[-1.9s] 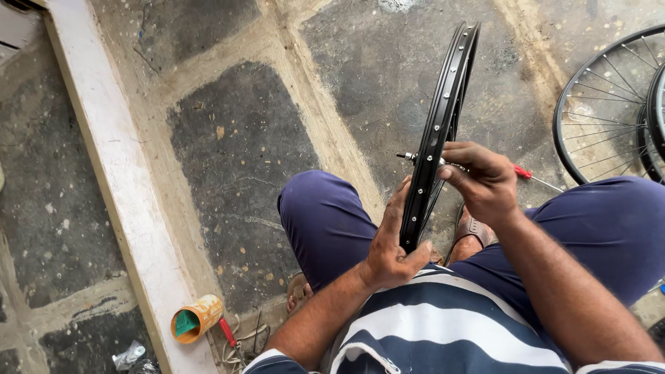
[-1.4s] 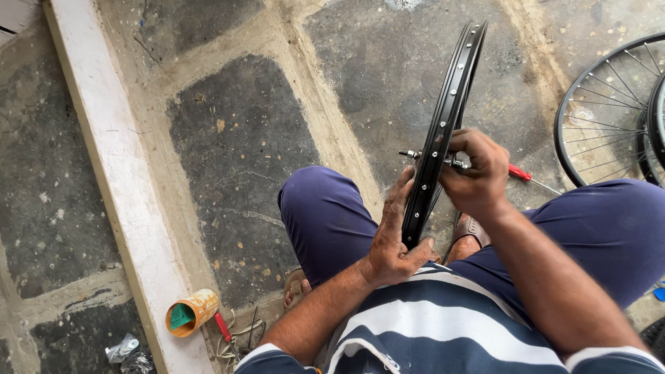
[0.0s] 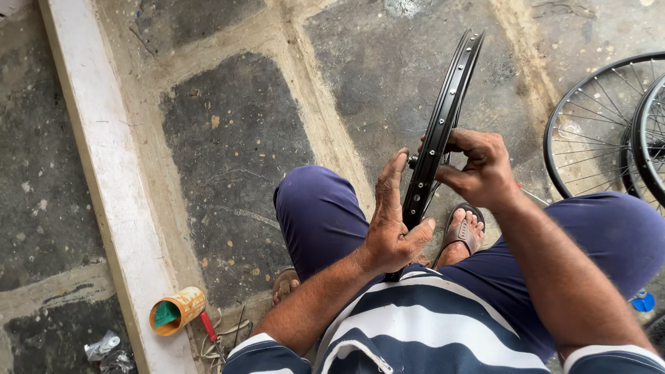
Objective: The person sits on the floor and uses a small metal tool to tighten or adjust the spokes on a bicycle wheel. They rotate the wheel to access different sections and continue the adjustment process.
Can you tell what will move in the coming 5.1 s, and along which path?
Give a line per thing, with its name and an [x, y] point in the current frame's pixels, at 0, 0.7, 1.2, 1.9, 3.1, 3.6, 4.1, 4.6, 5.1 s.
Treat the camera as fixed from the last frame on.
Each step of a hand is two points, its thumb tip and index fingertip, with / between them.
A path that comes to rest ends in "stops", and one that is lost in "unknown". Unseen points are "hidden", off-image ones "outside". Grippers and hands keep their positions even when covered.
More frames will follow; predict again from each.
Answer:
black spoked bicycle wheel with slim hub: [436, 156] [430, 153] [430, 149] [436, 156] [463, 105] [455, 137] [429, 143] [426, 143] [422, 145]
small round metal spoke wrench: hidden hidden hidden hidden hidden [554, 94] [442, 145] [424, 153] [427, 153]
left hand: [426, 225]/[399, 157] [440, 208]/[409, 145] [430, 213]/[406, 139] [430, 202]/[419, 130] [464, 184]/[450, 106] [460, 206]/[454, 171] [414, 190]/[410, 138] [407, 198]/[388, 142] [407, 196]/[384, 141]
right hand: [426, 170]/[426, 143] [428, 170]/[423, 146] [427, 163]/[426, 143] [435, 177]/[432, 164] [442, 218]/[437, 205] [566, 97]/[563, 100] [431, 161]/[447, 145] [413, 169]/[426, 151] [415, 167]/[431, 155]

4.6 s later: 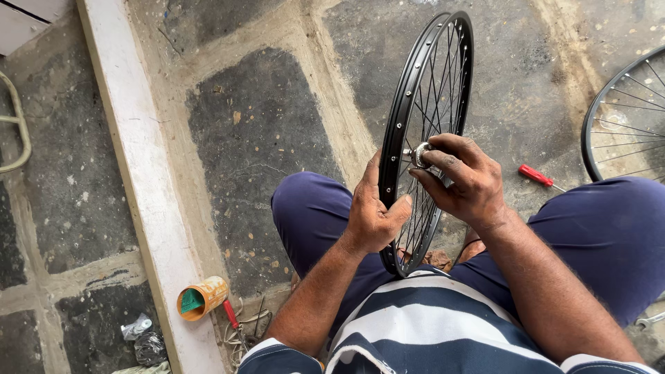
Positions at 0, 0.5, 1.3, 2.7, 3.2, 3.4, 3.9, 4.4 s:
black spoked bicycle wheel with slim hub: [426, 145] [422, 147] [421, 147] [428, 156] [434, 158] [433, 156] [438, 154] [440, 151]
small round metal spoke wrench: [423, 156] [428, 155] [429, 154] [435, 167] [446, 175] [441, 170] [449, 170] [461, 151]
left hand: [406, 201]/[387, 144] [406, 199]/[383, 144] [404, 198]/[383, 143] [437, 212]/[396, 142] [445, 214]/[403, 142] [440, 212]/[398, 143] [443, 209]/[406, 143] [436, 189]/[422, 123]
right hand: [412, 172]/[424, 154] [415, 170]/[431, 157] [417, 168]/[431, 154] [428, 173]/[427, 156] [424, 175]/[445, 167] [437, 176]/[436, 157] [438, 179]/[442, 163] [462, 167]/[463, 151]

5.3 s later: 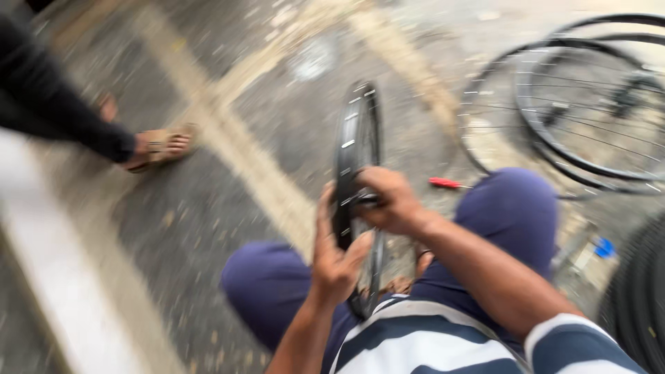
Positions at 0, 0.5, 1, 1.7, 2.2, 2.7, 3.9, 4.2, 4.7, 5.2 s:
black spoked bicycle wheel with slim hub: [359, 197] [357, 180] [345, 181] [380, 190] [382, 168] [364, 180] stops
small round metal spoke wrench: [365, 197] [338, 175] hidden hidden hidden hidden hidden hidden hidden hidden
left hand: [365, 235]/[332, 185] [337, 213]/[321, 171] [359, 218]/[340, 186] [353, 174]/[354, 186] [327, 168]/[338, 169] [337, 160]/[346, 172] [339, 164]/[346, 176] [339, 164]/[346, 176] [340, 164]/[346, 173] [344, 153]/[321, 153]
right hand: [356, 211]/[355, 184] [344, 173]/[338, 166] [377, 141]/[370, 139] [397, 174]/[396, 178] [401, 141]/[403, 142] [394, 147]/[396, 154] [395, 153]/[392, 149] [394, 153]/[392, 152] [395, 151]/[392, 149] [390, 151]/[394, 162]

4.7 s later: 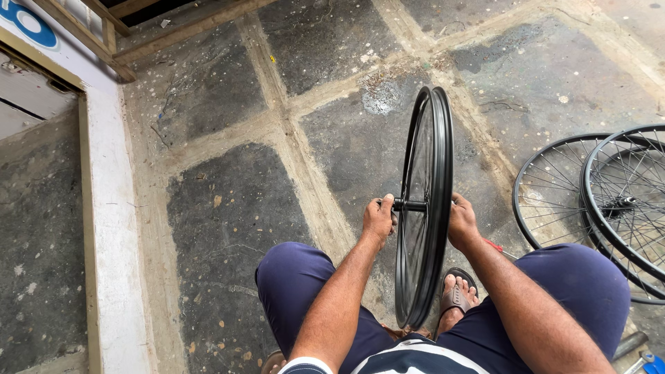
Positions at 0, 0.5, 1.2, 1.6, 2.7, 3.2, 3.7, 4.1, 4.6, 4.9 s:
black spoked bicycle wheel with slim hub: [423, 207] [421, 207] [427, 201] [593, 193] outside outside stops
black spoked bicycle wheel with thick hub: [632, 202] [632, 202] [632, 202] [632, 202] [632, 202] outside [584, 170] [475, 159] [391, 189] [385, 193]
small round metal spoke wrench: hidden hidden hidden hidden hidden hidden hidden hidden [467, 188] [437, 196]
left hand: [389, 196]/[392, 206] [397, 186]/[376, 182] [435, 230]/[423, 177] [534, 289]/[540, 211] [450, 248]/[443, 235] [439, 251]/[430, 238] [434, 244]/[428, 228] [415, 237]/[399, 194] [375, 241]/[363, 217] [376, 243]/[364, 216]
right hand: [442, 198]/[439, 196] [436, 197]/[437, 209] [432, 219]/[426, 234] [512, 206]/[512, 210] outside outside unknown

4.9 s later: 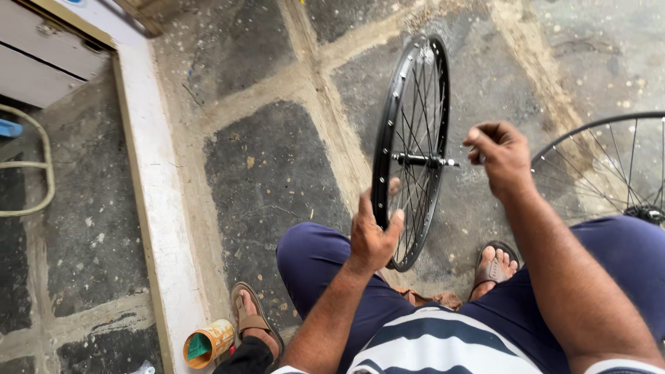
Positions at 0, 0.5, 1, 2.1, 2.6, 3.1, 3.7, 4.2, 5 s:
black spoked bicycle wheel with thick hub: [414, 156] [450, 163] [455, 162] [466, 174] [452, 176] [438, 179] [414, 190] [411, 197] [429, 199]
small round metal spoke wrench: [482, 157] hidden hidden hidden hidden hidden [426, 172] [400, 199] [383, 218]
left hand: [399, 212]/[387, 183] [439, 227]/[417, 182] [436, 220]/[417, 172] [423, 237]/[413, 193] [427, 221]/[416, 172] [393, 181]/[406, 178] [354, 207]/[362, 201] [360, 167]/[348, 144] [374, 145]/[386, 153]
right hand: [476, 134]/[476, 131] [478, 124]/[463, 142] [502, 115]/[479, 134] [511, 113]/[482, 140] [479, 126]/[467, 145] [477, 147]/[482, 141] [408, 171]/[425, 175] [385, 199]/[403, 199] [379, 234]/[382, 218]

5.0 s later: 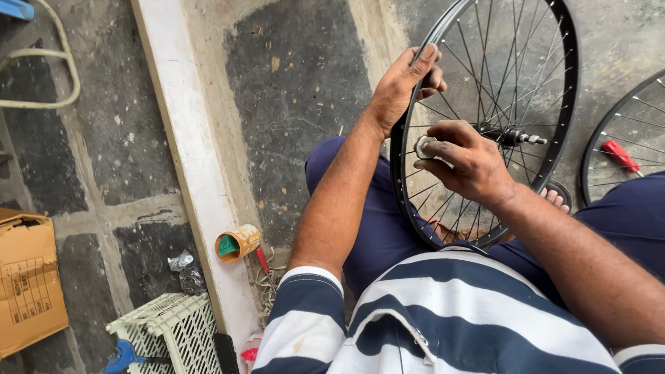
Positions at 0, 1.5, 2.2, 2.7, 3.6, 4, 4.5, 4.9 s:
black spoked bicycle wheel with thick hub: [488, 125] [490, 126] [494, 131] [495, 131] [485, 137] stops
small round metal spoke wrench: [426, 148] [417, 152] [419, 160] [420, 158] [423, 170] [411, 163] [408, 166] [409, 173]
left hand: [427, 50]/[440, 59] [428, 48]/[445, 59] [429, 50]/[447, 57] [430, 50]/[449, 58] [439, 64]/[449, 30] [429, 65]/[433, 47] [423, 69]/[428, 52] [400, 111]/[398, 95]
right hand: [419, 167]/[425, 148] [419, 158]/[418, 147] [416, 170]/[418, 150] [410, 166]/[415, 145] [422, 174]/[421, 159] [410, 167]/[409, 155] [405, 179]/[403, 159] [407, 184]/[404, 162]

